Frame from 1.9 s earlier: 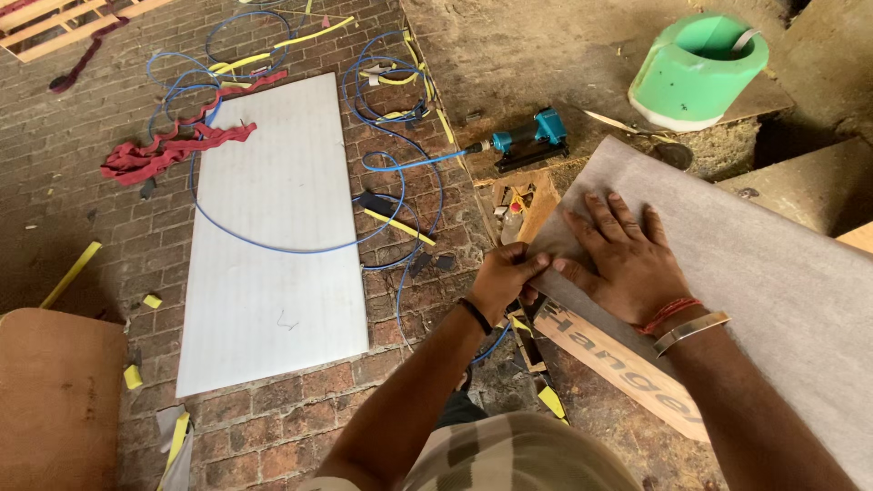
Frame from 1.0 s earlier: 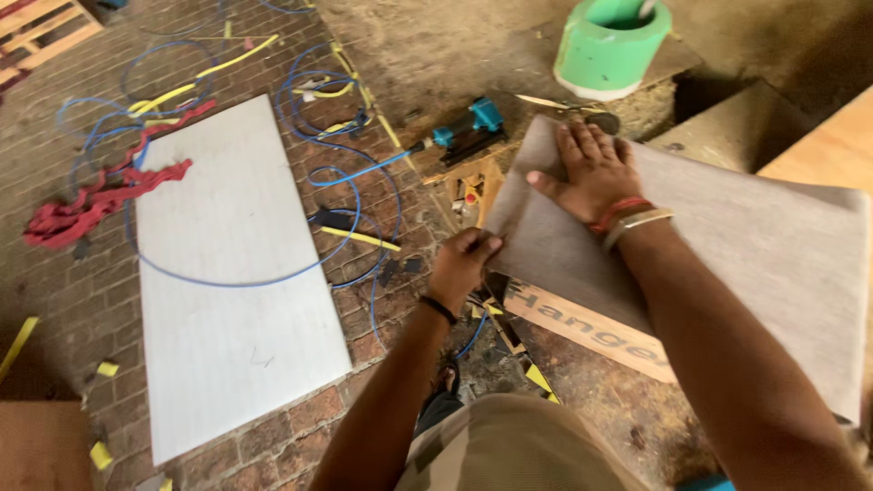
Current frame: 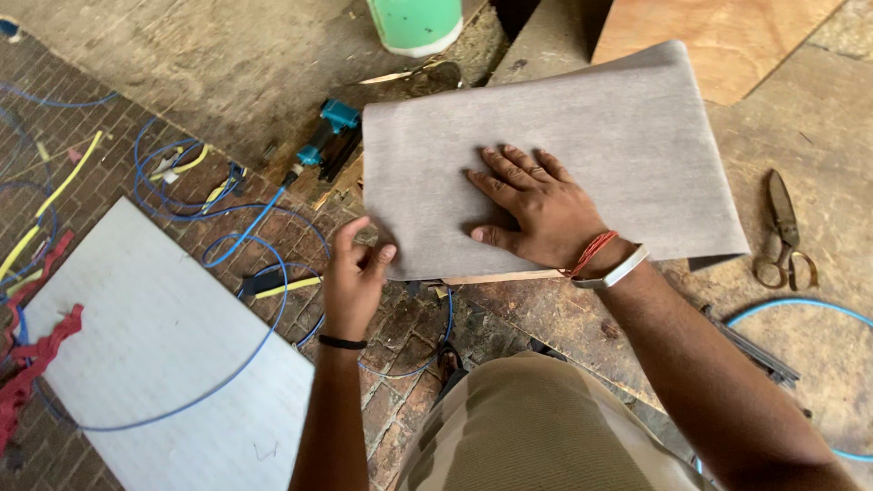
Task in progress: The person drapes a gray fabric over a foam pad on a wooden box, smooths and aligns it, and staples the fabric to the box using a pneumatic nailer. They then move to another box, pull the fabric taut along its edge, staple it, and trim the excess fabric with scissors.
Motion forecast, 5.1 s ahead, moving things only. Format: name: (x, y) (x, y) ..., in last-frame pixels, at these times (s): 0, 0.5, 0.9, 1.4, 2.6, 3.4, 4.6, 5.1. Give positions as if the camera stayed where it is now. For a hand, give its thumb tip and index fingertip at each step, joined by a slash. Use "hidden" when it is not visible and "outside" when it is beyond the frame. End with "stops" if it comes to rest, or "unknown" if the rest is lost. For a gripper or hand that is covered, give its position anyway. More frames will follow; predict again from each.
gray fabric sheet: (552, 170) (615, 145) (687, 149) (731, 143) (807, 182) (829, 194) (814, 179) (797, 178)
blue pneumatic staple gun: (743, 357) (743, 357) (743, 357) (743, 357) (743, 362) (704, 325) (677, 327) (659, 329)
left hand: (394, 248)/(364, 220) (584, 170)/(559, 106) (843, 199)/outside (855, 218)/outside outside outside (845, 243)/outside (816, 242)/(863, 195)
right hand: (471, 237)/(470, 166) (728, 254)/(709, 249) (849, 224)/(813, 240) (834, 220)/(805, 226) (847, 378)/(852, 339) outside outside (872, 310)/outside

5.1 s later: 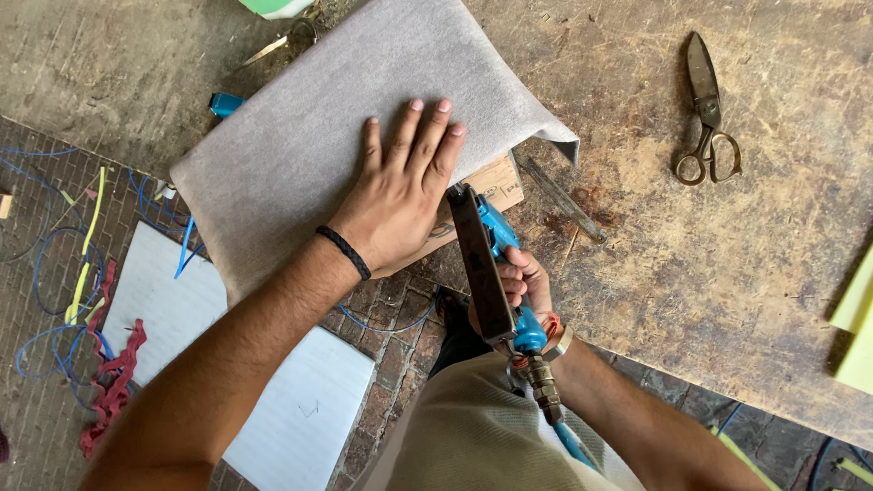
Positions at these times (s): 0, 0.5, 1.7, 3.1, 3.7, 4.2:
gray fabric sheet: (362, 130) (335, 133) (305, 156) (278, 203) (260, 226) (255, 233)
blue pneumatic staple gun: (498, 270) (448, 273) (380, 312) (323, 338) (300, 354) (277, 367)
left hand: (435, 189)/(455, 125) (361, 216)/(359, 157) (326, 252)/(350, 195) (244, 282)/(237, 234) (215, 311)/(196, 278) (191, 311)/(194, 281)
right hand: (516, 250)/(521, 275) (467, 257)/(475, 281) (401, 292)/(406, 314) (340, 320)/(343, 341) (313, 341)/(320, 361) (288, 356)/(295, 374)

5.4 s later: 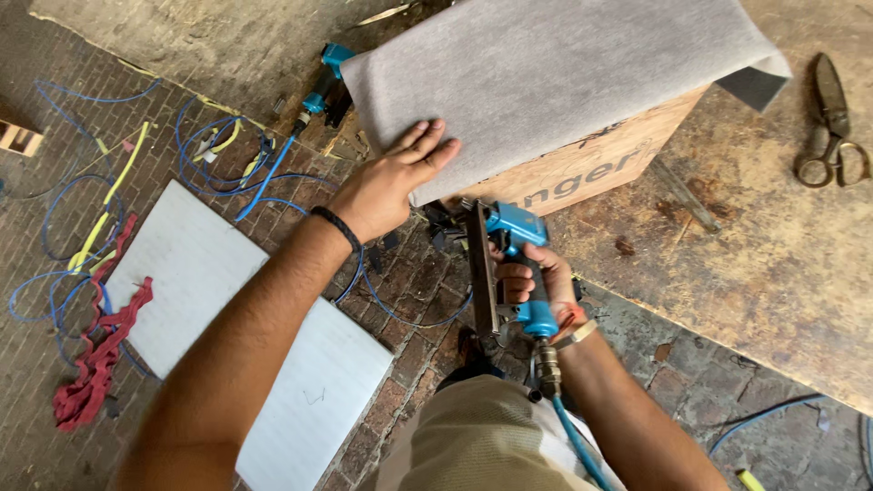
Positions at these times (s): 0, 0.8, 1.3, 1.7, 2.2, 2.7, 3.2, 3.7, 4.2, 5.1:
gray fabric sheet: (546, 82) (570, 28) (523, 32) (511, 48) (578, 190) (546, 242) (475, 239) (465, 237) (458, 227) (550, 288)
wooden box with black interior: (587, 164) (587, 164) (587, 164) (565, 131) (596, 187) (577, 148) (548, 140) stops
blue pneumatic staple gun: (511, 262) (792, 266) (780, 257) (780, 257) (780, 257) (780, 257) (780, 257) (780, 257) (780, 257) (783, 271)
left hand: (396, 180)/(459, 138) (598, 211)/(567, 126) (591, 163)/(560, 61) (542, 155)/(511, 83) (437, 131)/(408, 148) (403, 160)/(410, 185) (368, 184)/(371, 210) (391, 222)/(410, 220) (394, 193)/(384, 199) (407, 213)/(408, 232)
right hand: (528, 245)/(501, 254) (806, 230)/(828, 193) (525, 4)/outside outside (591, 139)/(617, 84) (528, 247)/(562, 230) (395, 230)/(419, 211) (387, 187)/(393, 194) (388, 180)/(390, 183) (755, 271)/(815, 241)

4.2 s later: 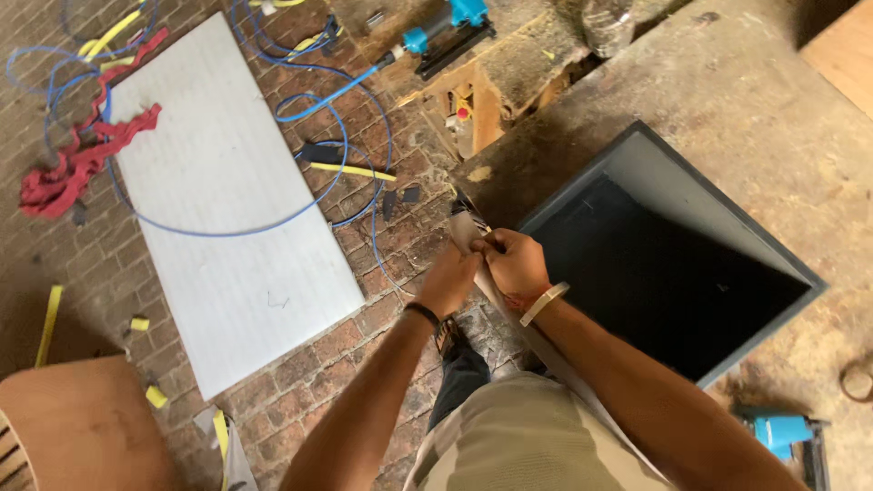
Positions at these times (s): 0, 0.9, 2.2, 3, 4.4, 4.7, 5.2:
gray fabric sheet: (525, 327) (577, 418) (560, 370) (553, 367) (576, 237) (589, 247) (593, 229)
wooden box with black interior: (662, 259) (662, 259) (662, 259) (662, 259) (704, 263) (722, 271) (730, 255)
blue pneumatic staple gun: (786, 445) (783, 486) (557, 280) (548, 269) (702, 332) stops
left hand: (475, 253)/(459, 244) (478, 278)/(469, 296) (459, 239)/(474, 236) (457, 245)/(474, 235) (565, 308)/(561, 253) (567, 361)/(543, 290) (519, 341)/(530, 346)
right hand: (478, 242)/(478, 242) outside (564, 271)/(541, 279) (550, 256)/(534, 266) (589, 360)/(605, 338) (571, 347)/(580, 314) (546, 337)/(569, 306)

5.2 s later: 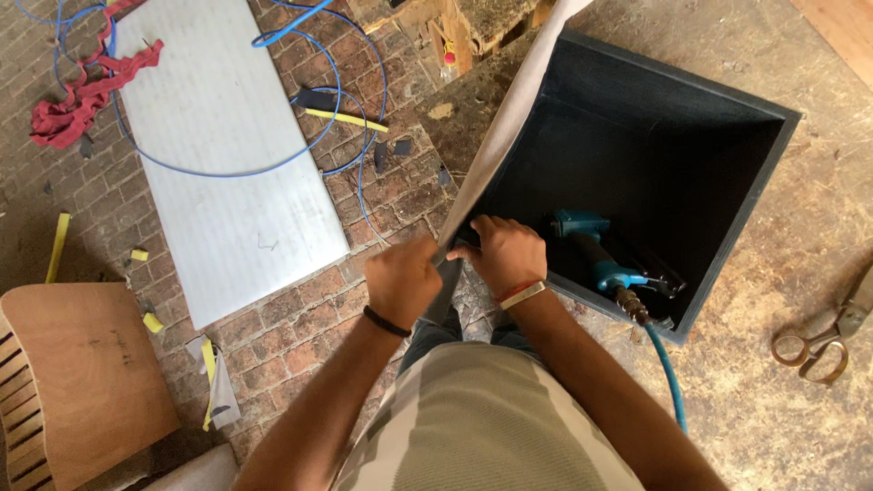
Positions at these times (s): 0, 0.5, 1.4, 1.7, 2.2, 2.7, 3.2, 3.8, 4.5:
gray fabric sheet: (498, 143) (497, 144) (497, 151) (497, 158) (492, 164) (484, 179) (486, 172) (484, 167) (499, 158)
wooden box with black interior: (630, 177) (628, 182) (618, 205) stops
blue pneumatic staple gun: (607, 255) (607, 255) (603, 267) (581, 245) (524, 320) (490, 331) (503, 345) (575, 203) (587, 204)
left hand: (420, 252)/(429, 258) (446, 282)/(448, 282) (456, 256)/(453, 213) (448, 270)/(453, 221) (435, 271)/(432, 262) (426, 272)/(423, 267) (425, 277)/(421, 270) (435, 215)/(461, 192) (520, 122)/(515, 77)
right hand: (450, 253)/(476, 225) (472, 222)/(487, 240) (554, 265)/(589, 238) (574, 271)/(602, 248) (516, 309)/(500, 295) (485, 328)/(470, 313) (499, 339)/(490, 328) (533, 172)/(560, 157) (547, 101)/(525, 98)

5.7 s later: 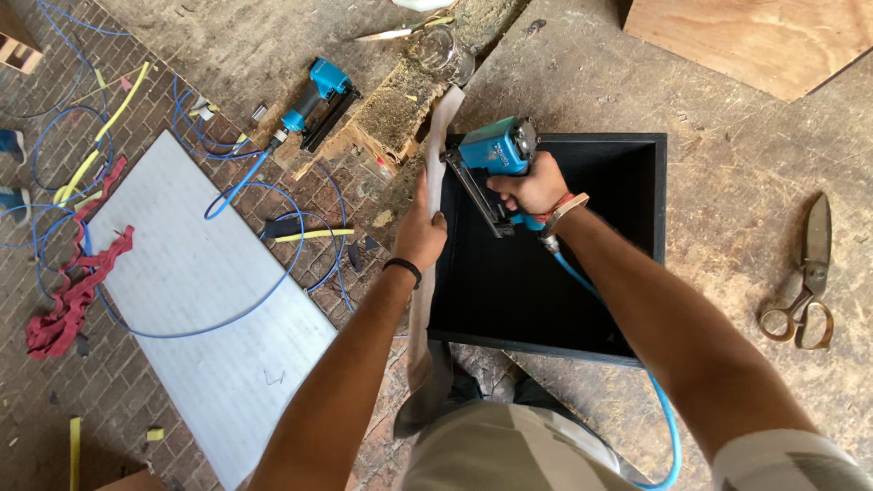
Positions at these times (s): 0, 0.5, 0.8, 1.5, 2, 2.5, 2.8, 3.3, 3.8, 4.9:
gray fabric sheet: (427, 252) (426, 250) (427, 254) (430, 219) (426, 227) (428, 221) (424, 219) (409, 229) (413, 261) (412, 230)
wooden box with black interior: (548, 245) (548, 245) (548, 245) (548, 245) (548, 245) (548, 245) (548, 245) (548, 245) (548, 245) (529, 238)
blue pneumatic staple gun: (494, 175) (500, 198) (494, 222) (485, 291) (479, 325) (480, 319) (471, 318) (438, 337) (658, 466) outside
left hand: (439, 216)/(416, 166) (440, 223)/(418, 164) (447, 230)/(413, 176) (440, 317)/(410, 256) (437, 347)/(404, 297) (440, 334)/(413, 289) (435, 338)/(411, 290) (422, 341)/(413, 306) (420, 353)/(413, 343) (420, 336)/(403, 304)
right hand: (487, 182)/(494, 178) (493, 210)/(492, 201) (493, 240)/(494, 229) (493, 313)/(492, 295) (497, 329)/(483, 302) (494, 324)/(479, 299) (504, 321)/(466, 294) (431, 388)/(435, 337) outside/(660, 475) (560, 361)/(566, 339)

